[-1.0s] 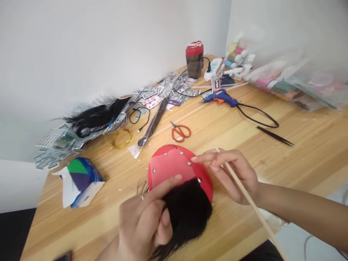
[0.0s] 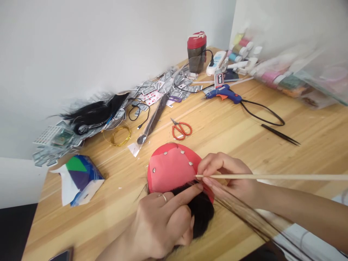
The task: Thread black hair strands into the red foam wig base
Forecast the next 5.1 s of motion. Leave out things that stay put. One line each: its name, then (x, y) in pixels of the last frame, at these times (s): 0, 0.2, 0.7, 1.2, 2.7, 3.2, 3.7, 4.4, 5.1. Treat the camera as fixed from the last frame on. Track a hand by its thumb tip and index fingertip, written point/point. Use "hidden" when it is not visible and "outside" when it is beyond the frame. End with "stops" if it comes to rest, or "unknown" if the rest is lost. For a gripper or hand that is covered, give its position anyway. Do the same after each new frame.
long wooden hook needle: (272, 177) (273, 185) (276, 188) (280, 188) (269, 194) stops
right hand: (202, 177)/(206, 180) (203, 177)/(208, 181) (203, 178)/(210, 183) (204, 178)/(211, 184) (202, 180)/(208, 186) stops

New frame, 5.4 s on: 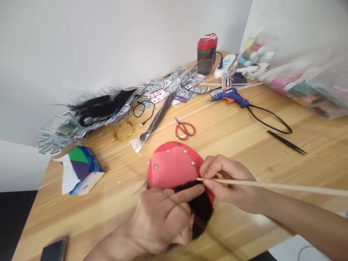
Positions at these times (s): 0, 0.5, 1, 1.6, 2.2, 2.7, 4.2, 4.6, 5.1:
long wooden hook needle: (272, 186) (275, 155) (262, 150) (261, 150) (255, 148) (249, 147) (261, 180) (263, 182) (266, 187)
left hand: (182, 207)/(181, 225) (183, 197)/(200, 198) (189, 180)/(183, 200) (187, 179)/(182, 193) (183, 192)/(177, 203) (182, 197)/(194, 200) (175, 189)/(187, 196) (175, 190)/(188, 195) (175, 189)/(186, 198)
right hand: (203, 178)/(210, 184) (201, 173)/(207, 178) (208, 172)/(207, 173) (213, 177)/(210, 174) (210, 173)/(208, 173) (205, 169)/(206, 172) (202, 176)/(210, 184) stops

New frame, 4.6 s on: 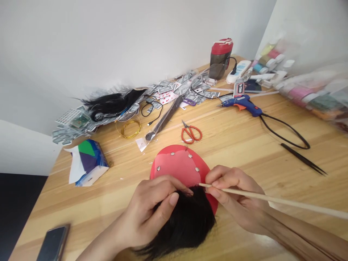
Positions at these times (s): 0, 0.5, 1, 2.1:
long wooden hook needle: (273, 199) (278, 206) (277, 172) (280, 172)
small bunch of black hair strands: (185, 192) (184, 192) (173, 184) (167, 178)
left hand: (177, 194)/(190, 201) (178, 194)/(188, 204) (169, 181)/(175, 198) (161, 172)/(162, 193)
right hand: (209, 187)/(213, 194) (209, 186)/(216, 195) (212, 183)/(221, 189) (206, 181)/(216, 188)

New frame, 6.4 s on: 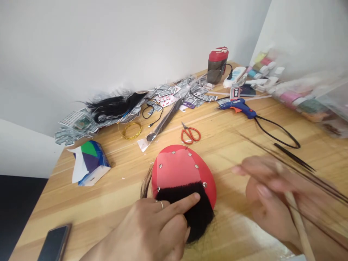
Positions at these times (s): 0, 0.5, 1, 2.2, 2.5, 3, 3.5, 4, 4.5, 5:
long wooden hook needle: hidden (220, 234) (304, 193) (263, 194) (263, 195) (264, 194) (267, 166) (258, 158) (252, 155) (247, 153)
small bunch of black hair strands: (146, 185) (147, 182) (148, 180) (151, 177) (151, 177) (150, 178) (151, 178) (147, 183) (142, 189) (138, 195)

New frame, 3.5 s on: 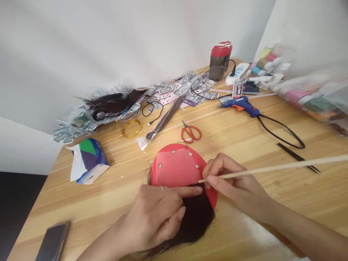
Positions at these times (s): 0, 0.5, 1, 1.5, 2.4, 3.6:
long wooden hook needle: (273, 168) (264, 159) (257, 156) (251, 153) (253, 157) (287, 189)
small bunch of black hair strands: (150, 178) (145, 183) (141, 189) (136, 195) (143, 174) (140, 174)
left hand: (181, 204)/(193, 209) (187, 178)/(176, 201) (195, 187)/(187, 187) (189, 191)/(186, 193) (180, 196)/(188, 206) (180, 189)/(191, 197)
right hand: (206, 173)/(213, 183) (206, 170)/(210, 179) (209, 172)/(209, 178) (206, 168)/(210, 177) (205, 168)/(210, 175) (212, 179)/(215, 185)

